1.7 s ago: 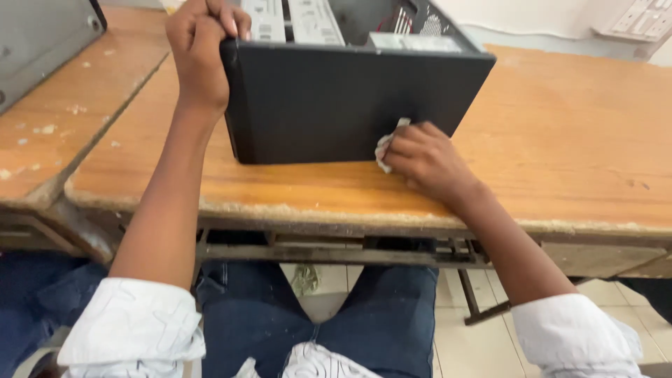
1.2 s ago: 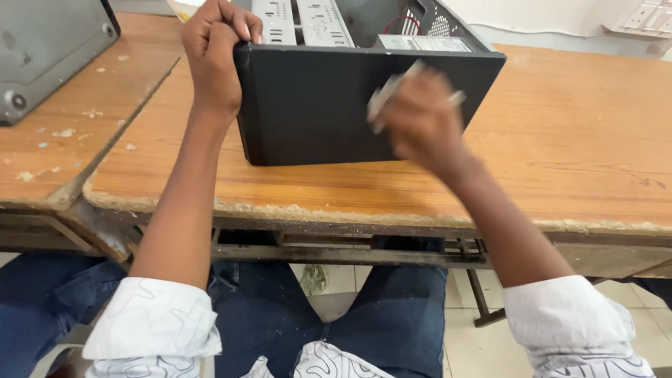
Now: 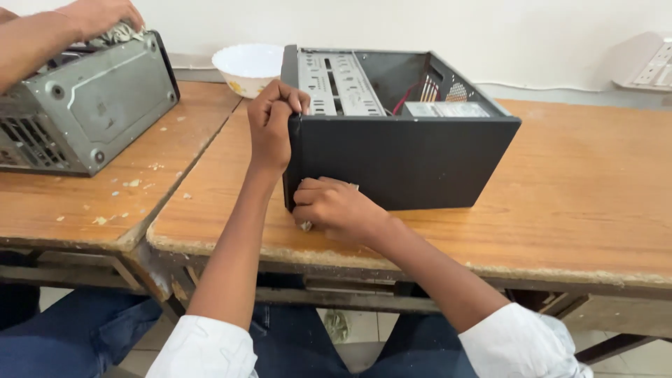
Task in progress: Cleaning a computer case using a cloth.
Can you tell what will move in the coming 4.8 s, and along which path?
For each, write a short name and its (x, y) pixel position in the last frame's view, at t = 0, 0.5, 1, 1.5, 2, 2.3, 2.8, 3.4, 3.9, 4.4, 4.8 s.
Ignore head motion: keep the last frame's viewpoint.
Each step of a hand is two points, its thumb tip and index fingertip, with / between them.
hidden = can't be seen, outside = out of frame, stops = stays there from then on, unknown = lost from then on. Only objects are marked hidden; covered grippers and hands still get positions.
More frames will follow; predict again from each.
crumpled off-white cloth: (309, 218) (327, 212) (348, 208) (407, 210) (345, 215) (473, 219) (297, 218) (463, 213) (280, 215) (436, 177) (415, 207)
left hand: (287, 105)/(293, 111) (292, 110)/(297, 115) (292, 113)/(297, 116) (291, 111)/(296, 115) (296, 113)/(301, 118) (293, 115)/(298, 121) (294, 116)/(300, 121) stops
right hand: (321, 226)/(305, 222) (341, 226)/(324, 220) (352, 219)/(346, 204) (404, 215)/(415, 203) (349, 225)/(348, 212) (471, 226)/(481, 215) (314, 230)/(303, 221) (466, 221)/(469, 210) (290, 228)/(286, 223) (440, 181)/(450, 177) (417, 209)/(423, 199)

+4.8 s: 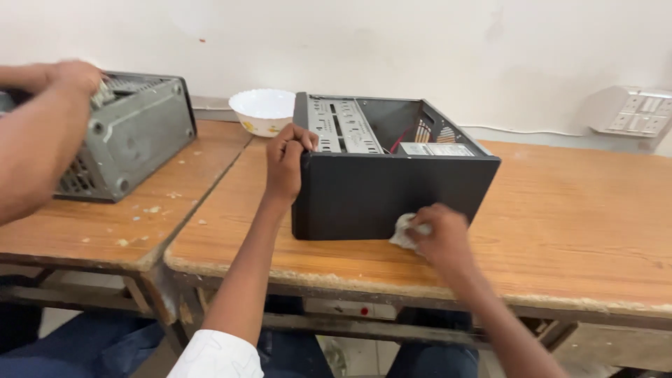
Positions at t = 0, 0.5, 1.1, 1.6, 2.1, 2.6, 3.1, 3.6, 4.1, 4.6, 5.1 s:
crumpled off-white cloth: (406, 230) (425, 236) (400, 216) (426, 226) (433, 232) (441, 171) (417, 153) (325, 140) (452, 150) (453, 151) (370, 147)
left hand: (299, 144)/(306, 148) (318, 135)/(314, 150) (323, 142)/(319, 147) (319, 142)/(317, 149) (322, 140)/(321, 148) (320, 141)/(318, 151) (317, 137)/(314, 147) (313, 137)/(317, 144) (311, 138)/(311, 148) (308, 139)/(311, 149) (303, 137)/(307, 148)
right hand: (409, 232)/(414, 222) (427, 230)/(435, 222) (407, 214)/(409, 208) (430, 226)/(433, 220) (441, 238)/(438, 232) (448, 168)/(454, 169) (424, 160)/(428, 152) (329, 148)/(333, 134) (447, 145)/(450, 136) (451, 146)/(450, 147) (373, 148)/(378, 144)

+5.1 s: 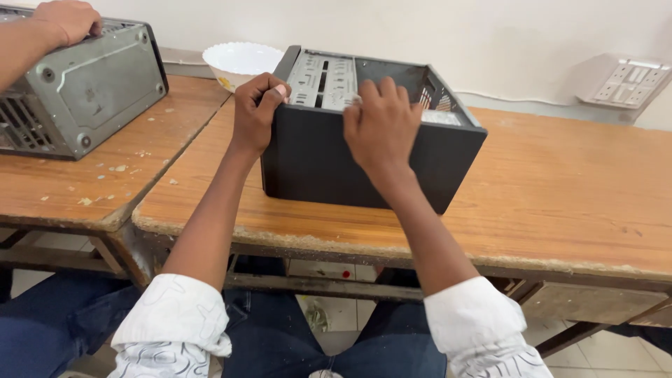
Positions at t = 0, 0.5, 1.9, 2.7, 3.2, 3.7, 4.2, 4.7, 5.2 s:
crumpled off-white cloth: (354, 103) (277, 89) (365, 105) (452, 127) (398, 121) (287, 99) (428, 124) (402, 117) (408, 119)
left hand: (281, 88)/(285, 101) (251, 76)/(269, 76) (275, 93)/(287, 88) (274, 94)/(284, 88) (269, 91)/(279, 82) (269, 89)/(277, 86) (276, 98)/(286, 94) (276, 94)/(286, 91) (287, 91)/(298, 89)
right hand: (358, 103)/(363, 100) (281, 98)/(290, 91) (366, 114)/(373, 99) (459, 128)/(460, 112) (405, 122)/(407, 108) (293, 103)/(298, 91) (433, 122)/(431, 110) (409, 120)/(412, 108) (413, 120)/(417, 104)

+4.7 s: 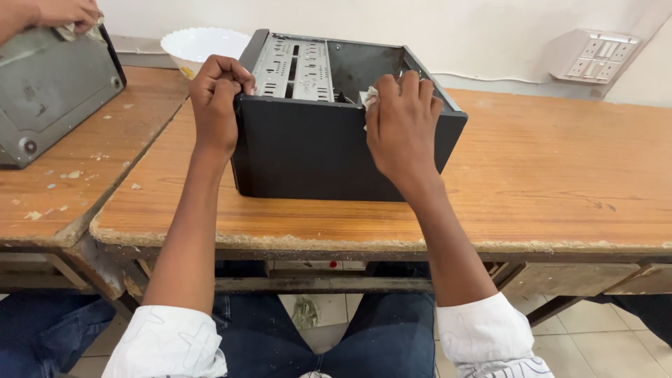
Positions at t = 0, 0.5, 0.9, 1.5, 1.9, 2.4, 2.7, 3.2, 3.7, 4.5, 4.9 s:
crumpled off-white cloth: (370, 101) (376, 103) (355, 92) (354, 90) (345, 94) (316, 77) (312, 69) (317, 66) (314, 65) (302, 68) (307, 66)
left hand: (233, 82)/(243, 79) (245, 79)/(256, 75) (320, 92)/(311, 92) (312, 93)/(305, 98) (313, 95)/(304, 98) (310, 92)/(301, 94) (315, 112)/(301, 83) (313, 125)/(308, 91) (313, 123)/(306, 91) (312, 128)/(306, 93) (312, 129)/(307, 95)
right hand: (376, 104)/(379, 91) (381, 103)/(384, 86) (358, 96)/(363, 92) (358, 86)/(364, 97) (355, 85)/(359, 79) (310, 81)/(308, 65) (304, 78)/(318, 59) (306, 69)/(318, 49) (308, 73)/(317, 49) (308, 62)/(308, 44) (311, 75)/(300, 51)

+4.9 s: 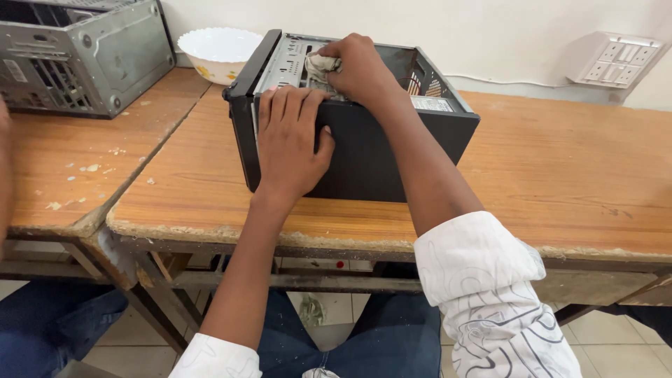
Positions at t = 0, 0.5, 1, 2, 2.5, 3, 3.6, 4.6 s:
right hand: (326, 76)/(317, 52) (331, 73)/(318, 56) (326, 87)/(304, 47) (318, 76)/(327, 54) (319, 74)/(329, 51) (327, 76)/(330, 48) (318, 69)/(332, 64) (327, 73)/(338, 49)

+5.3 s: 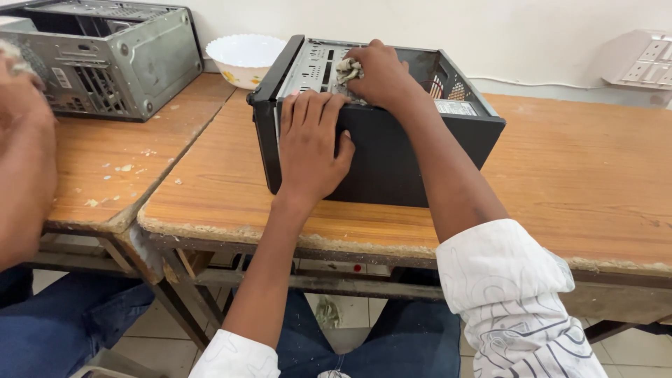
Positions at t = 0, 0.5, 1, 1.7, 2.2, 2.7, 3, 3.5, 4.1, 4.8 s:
right hand: (351, 85)/(351, 56) (348, 79)/(354, 62) (345, 76)/(358, 77) (347, 77)/(354, 68) (347, 72)/(359, 77) (345, 76)/(358, 57) (347, 77)/(360, 61) (343, 80)/(352, 66) (341, 78)/(359, 57) (344, 81)/(357, 76)

